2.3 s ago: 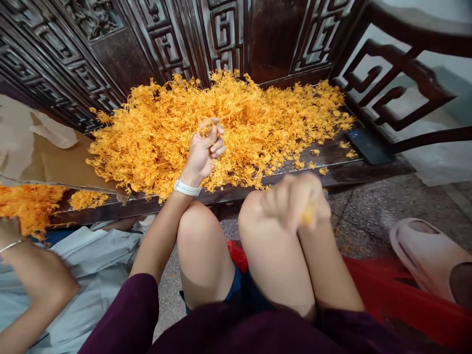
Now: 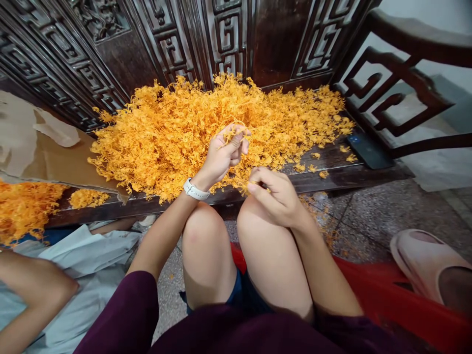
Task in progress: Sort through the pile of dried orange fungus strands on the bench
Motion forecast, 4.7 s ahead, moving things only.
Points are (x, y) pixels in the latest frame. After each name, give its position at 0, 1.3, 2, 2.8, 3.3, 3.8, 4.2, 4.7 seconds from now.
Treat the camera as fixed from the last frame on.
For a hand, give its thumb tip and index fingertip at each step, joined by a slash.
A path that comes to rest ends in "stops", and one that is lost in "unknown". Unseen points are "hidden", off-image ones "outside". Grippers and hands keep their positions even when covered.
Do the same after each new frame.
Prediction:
orange fungus sprig: (236, 136) (227, 132) (218, 141) (259, 162) (372, 219) hidden hidden hidden
left hand: (242, 128)/(243, 133) (239, 121)/(242, 131) (209, 120)/(229, 125) (242, 150)/(262, 138) (240, 166)/(260, 160) (251, 170)/(260, 171) (246, 161)/(246, 165) (240, 170)/(240, 167)
right hand: (252, 185)/(260, 196) (258, 167)/(257, 175) (328, 132)/(279, 144) (257, 166)/(258, 164) (372, 202)/(354, 201) (355, 193)/(358, 194) (277, 183)/(278, 186) (250, 135)/(256, 145)

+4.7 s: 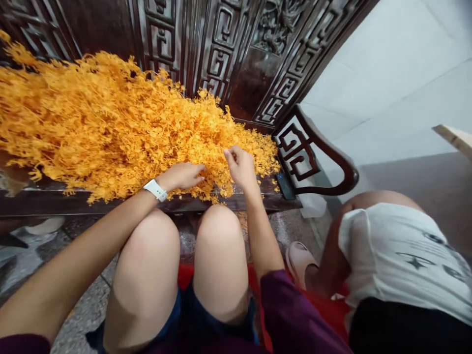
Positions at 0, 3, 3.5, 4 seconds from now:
branching orange fungus cluster: hidden (275, 304) (271, 324) (266, 212)
right hand: (224, 152)/(226, 161) (258, 280)/(260, 281) (261, 283)/(263, 286) (283, 214)/(277, 206)

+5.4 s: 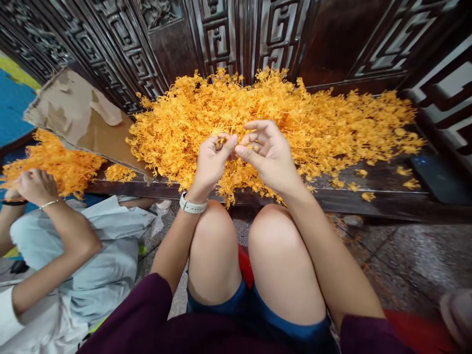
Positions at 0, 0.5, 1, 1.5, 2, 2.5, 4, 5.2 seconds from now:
branching orange fungus cluster: (230, 157) (235, 169) (223, 158) (254, 162) (251, 173) (253, 176) (239, 176) (242, 175)
left hand: (240, 135)/(233, 144) (234, 144)/(225, 145) (225, 133)/(223, 134) (270, 157)/(262, 149) (266, 147)/(260, 152) (264, 148)/(251, 157) (249, 151)/(246, 148) (258, 151)/(252, 153)
right hand: (235, 146)/(245, 130) (236, 155)/(243, 149) (320, 163)/(313, 165) (274, 135)/(273, 137) (266, 148)/(274, 149) (271, 154)/(272, 160) (273, 222)/(264, 211) (287, 193)/(277, 190)

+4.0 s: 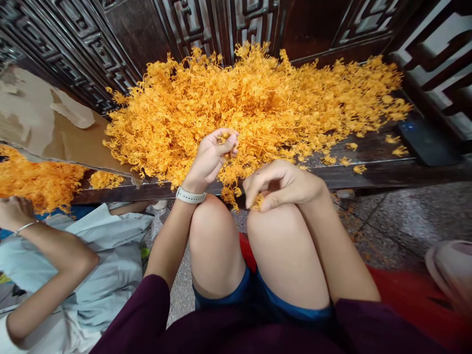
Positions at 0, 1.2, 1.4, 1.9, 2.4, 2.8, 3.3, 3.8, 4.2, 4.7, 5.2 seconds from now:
branching orange fungus cluster: (229, 165) (232, 165) (234, 168) (238, 165) (240, 165) (222, 157) (230, 165) (249, 164) (250, 166) (222, 159) (233, 152)
left hand: (236, 137)/(232, 134) (244, 136)/(240, 139) (251, 142)/(250, 133) (262, 164)/(253, 147) (261, 151)/(247, 148) (246, 139)/(233, 133) (255, 154)/(251, 134) (268, 177)/(269, 132) (268, 161)/(261, 169) (219, 123)/(223, 134) (225, 109)/(243, 116)
right hand: (268, 211)/(258, 200) (279, 178)/(269, 175) (262, 192)/(249, 187) (247, 157)/(252, 150) (269, 133)/(272, 141) (293, 127)/(290, 133) (321, 114)/(304, 121) (255, 148)/(258, 149) (263, 148)/(270, 147) (276, 186)/(267, 180) (252, 152)/(252, 135)

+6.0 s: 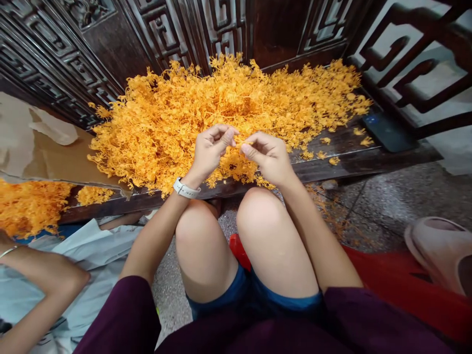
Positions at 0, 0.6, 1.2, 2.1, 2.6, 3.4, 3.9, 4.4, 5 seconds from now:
branching orange fungus cluster: (234, 149) (213, 147) (233, 151) (238, 160) (212, 158) (216, 155) (214, 150) (229, 153) (226, 153)
left hand: (238, 130)/(238, 137) (205, 118)/(212, 123) (230, 120)/(230, 114) (247, 152)/(241, 155) (216, 127)/(215, 132) (218, 130)/(207, 132) (220, 127)/(220, 127) (239, 136)/(235, 146) (232, 129)/(225, 144)
right hand: (239, 146)/(242, 153) (271, 125)/(252, 137) (235, 138)/(236, 151) (248, 133)/(256, 142) (250, 195)/(242, 196) (215, 172)/(226, 182) (282, 108)/(255, 125) (229, 146)/(235, 159) (229, 146)/(234, 156)

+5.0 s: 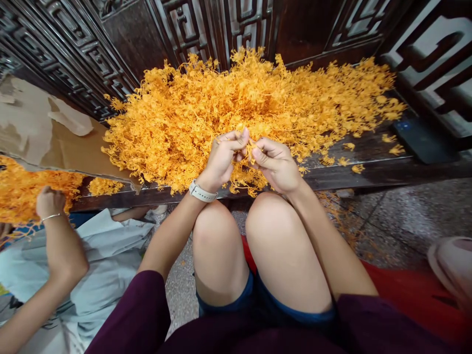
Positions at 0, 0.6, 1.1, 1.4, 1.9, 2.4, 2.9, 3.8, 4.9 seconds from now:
branching orange fungus cluster: (245, 155) (245, 156) (225, 146) (231, 151) (249, 153) (219, 145) (255, 154) (239, 164) (246, 168)
left hand: (253, 130)/(244, 146) (246, 125)/(245, 134) (223, 114)/(226, 130) (240, 122)/(239, 139) (256, 132)/(248, 151) (215, 108)/(223, 127) (264, 145)/(261, 156) (251, 144)/(250, 151) (265, 174)/(255, 158)
right hand: (252, 148)/(253, 159) (256, 148)/(257, 156) (250, 195)/(243, 195) (311, 109)/(281, 119) (258, 149)/(260, 155) (268, 214)/(261, 212) (290, 123)/(272, 138) (280, 156)/(277, 159) (257, 155)/(262, 158)

